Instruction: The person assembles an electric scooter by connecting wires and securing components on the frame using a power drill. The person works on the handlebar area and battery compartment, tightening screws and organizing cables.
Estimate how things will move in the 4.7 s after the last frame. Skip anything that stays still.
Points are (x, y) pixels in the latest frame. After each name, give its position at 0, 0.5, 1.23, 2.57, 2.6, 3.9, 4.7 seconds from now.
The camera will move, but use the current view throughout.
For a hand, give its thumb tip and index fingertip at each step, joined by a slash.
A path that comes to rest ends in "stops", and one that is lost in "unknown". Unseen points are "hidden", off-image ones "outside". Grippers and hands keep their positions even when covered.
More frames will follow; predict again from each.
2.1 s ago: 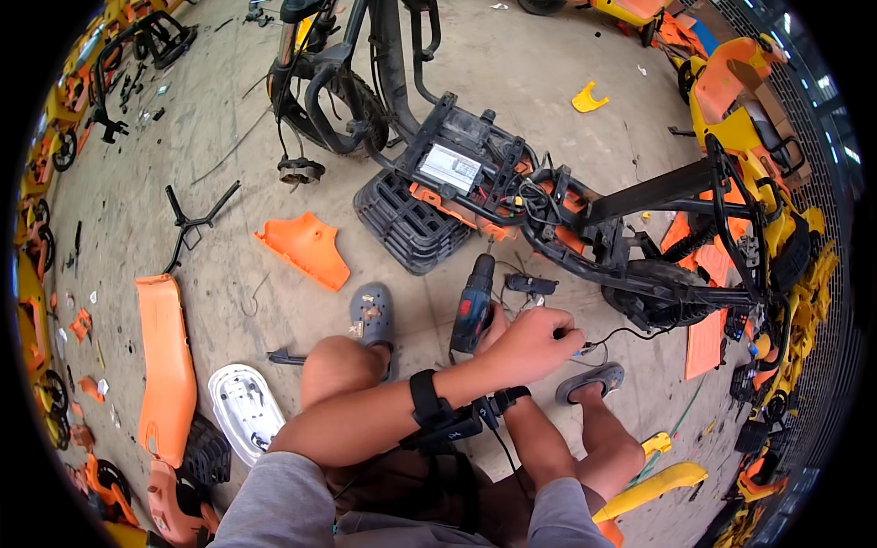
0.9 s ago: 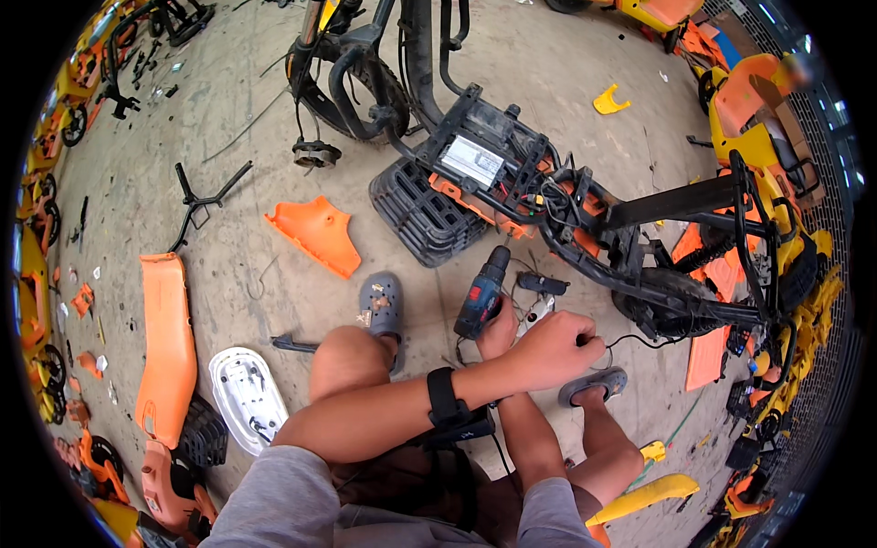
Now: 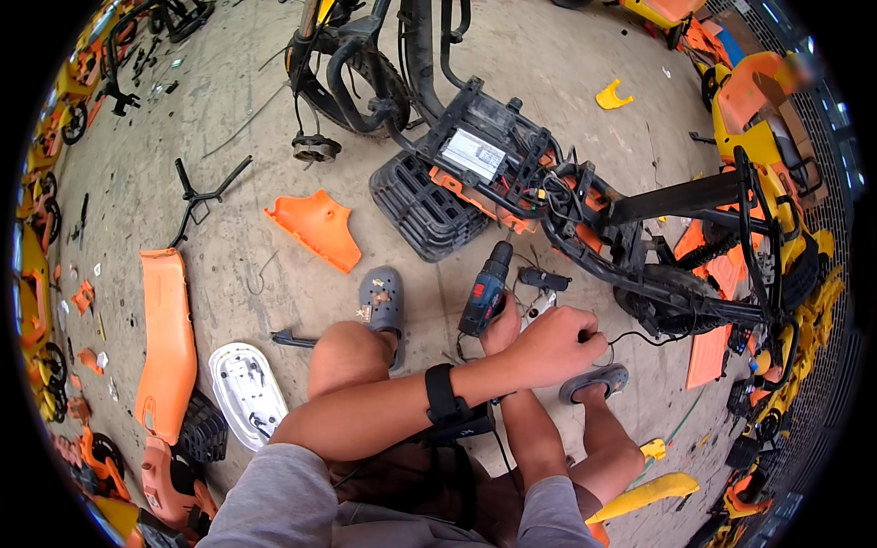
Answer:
blue cordless power drill: (485, 290) (488, 289) (489, 288) (511, 292) (514, 293) (584, 378) (576, 375)
right hand: (500, 310)/(500, 292) (500, 308)/(503, 290) (508, 307)/(507, 291) (530, 319)/(534, 307) (530, 318)/(535, 307) (556, 397)/(558, 387) (548, 393)/(551, 381)

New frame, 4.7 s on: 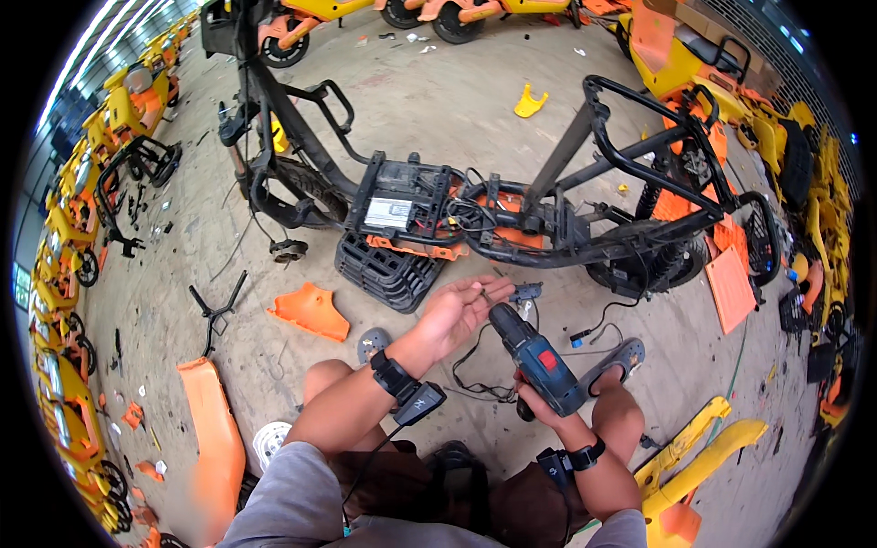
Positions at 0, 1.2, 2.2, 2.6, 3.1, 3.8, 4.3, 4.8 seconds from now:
blue cordless power drill: (540, 362) (534, 365) (526, 365) (530, 370) (550, 360) (523, 377) stops
left hand: (478, 282)/(496, 276) (482, 286)/(497, 279) (479, 284)/(490, 287) (488, 287)/(497, 290) (494, 285)/(508, 290) stops
right hand: (517, 387)/(516, 375) (517, 390)/(517, 378) (511, 391)/(521, 380) (515, 394)/(523, 382) (526, 390)/(519, 366) (521, 386)/(528, 370) (524, 379)/(530, 360) (516, 384)/(522, 367)

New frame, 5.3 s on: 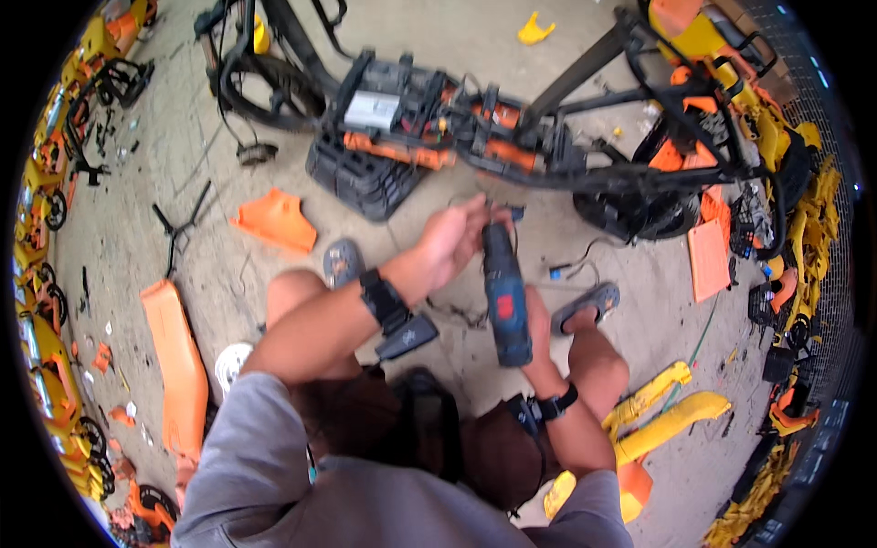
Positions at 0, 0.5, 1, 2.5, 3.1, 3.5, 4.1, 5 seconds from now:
blue cordless power drill: (504, 299) (509, 298) (492, 257) (503, 245) (508, 241) (510, 240) (478, 292) (493, 338)
left hand: (481, 198)/(501, 208) (512, 258)/(510, 265) (495, 340)/(503, 332) (487, 351)/(487, 346) (489, 345)/(487, 342) (484, 336)/(484, 330) (469, 319)/(460, 311) (437, 304)/(427, 294)
right hand: (502, 307)/(513, 297) (500, 304)/(516, 286) (505, 260)/(516, 250) (514, 253)/(526, 245) (530, 253)/(534, 242) (541, 248)/(540, 232) (479, 334)/(489, 318) (489, 359)/(505, 350)

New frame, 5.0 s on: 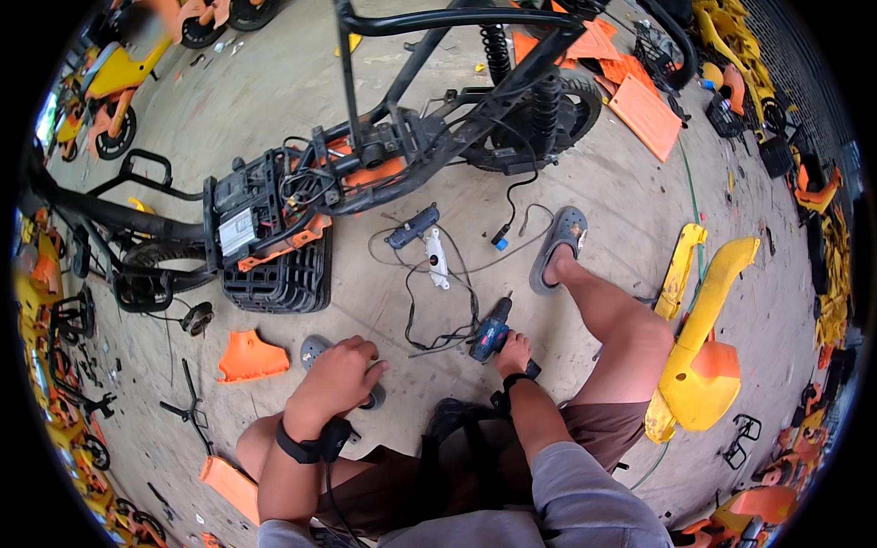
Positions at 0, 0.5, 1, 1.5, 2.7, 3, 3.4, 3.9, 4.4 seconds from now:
left hand: (382, 365)/(371, 361) (369, 348)/(359, 346) (365, 316)/(368, 315) (400, 333)/(401, 317) (436, 349)/(440, 337) (433, 355)/(443, 341) (460, 356)/(456, 344) (460, 359)/(457, 346) (460, 364)/(456, 349)
right hand: (501, 352)/(510, 334) (496, 341)/(502, 337) (463, 291)/(451, 294) (486, 320)/(475, 305) (459, 372)/(448, 355) (467, 366)/(455, 351) (473, 368)/(460, 350) (469, 368)/(461, 350) (465, 369)/(457, 349)

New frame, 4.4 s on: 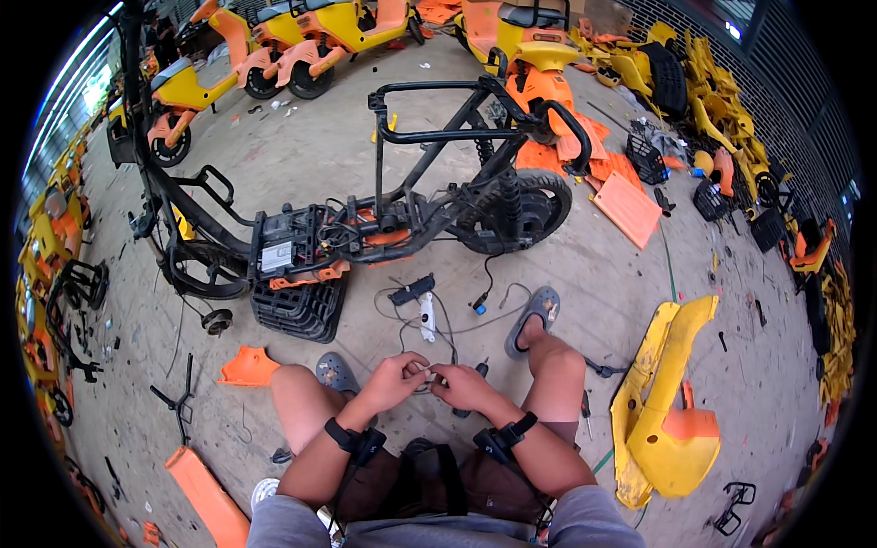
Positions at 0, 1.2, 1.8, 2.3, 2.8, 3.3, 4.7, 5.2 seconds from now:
dark metal wrench: (574, 411) (574, 411) (574, 411) (574, 411) (574, 411) (574, 411) hidden (634, 334)
left hand: (429, 374)/(428, 364) (422, 370)/(423, 365) (269, 366)/(281, 359) (345, 532)/(345, 531) (333, 513)/(339, 518) (285, 489)/(287, 493) (282, 437)/(286, 438) (387, 345)/(402, 336)

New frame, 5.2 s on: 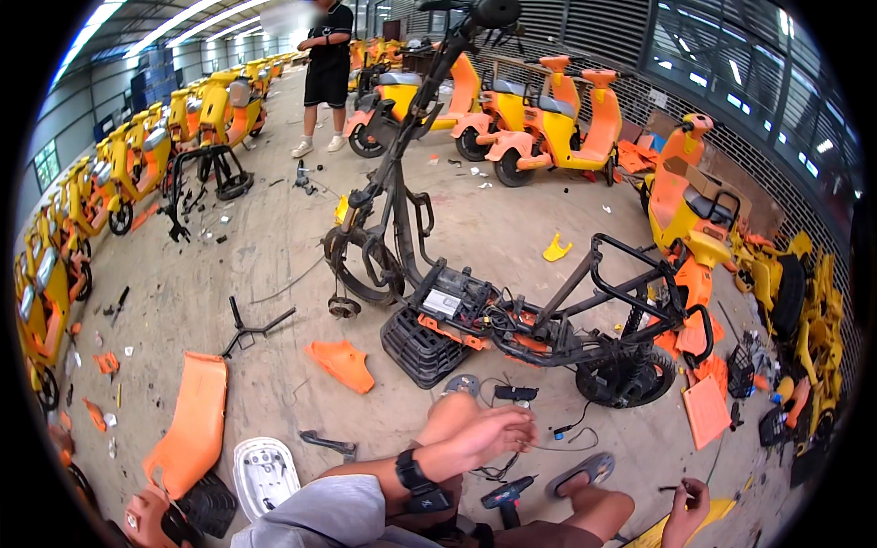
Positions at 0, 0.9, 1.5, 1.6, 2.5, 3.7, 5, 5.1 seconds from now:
dark metal wrench: (671, 489) (600, 379) (593, 360) (595, 359) (607, 377) (595, 370) (614, 377) (616, 379)
left hand: (521, 417)/(532, 417) (589, 393)/(590, 395) (567, 387)/(575, 366) (566, 389)/(576, 368) (579, 390)/(583, 371) (584, 390)/(586, 385) (591, 402)/(593, 391) (591, 402)/(594, 390)
right hand: (683, 492)/(686, 487) (588, 388)/(582, 382) (589, 367)/(580, 372) (589, 367)/(581, 372) (606, 381)/(601, 373) (589, 380)/(590, 370) (613, 380)/(616, 372) (616, 381)/(620, 374)

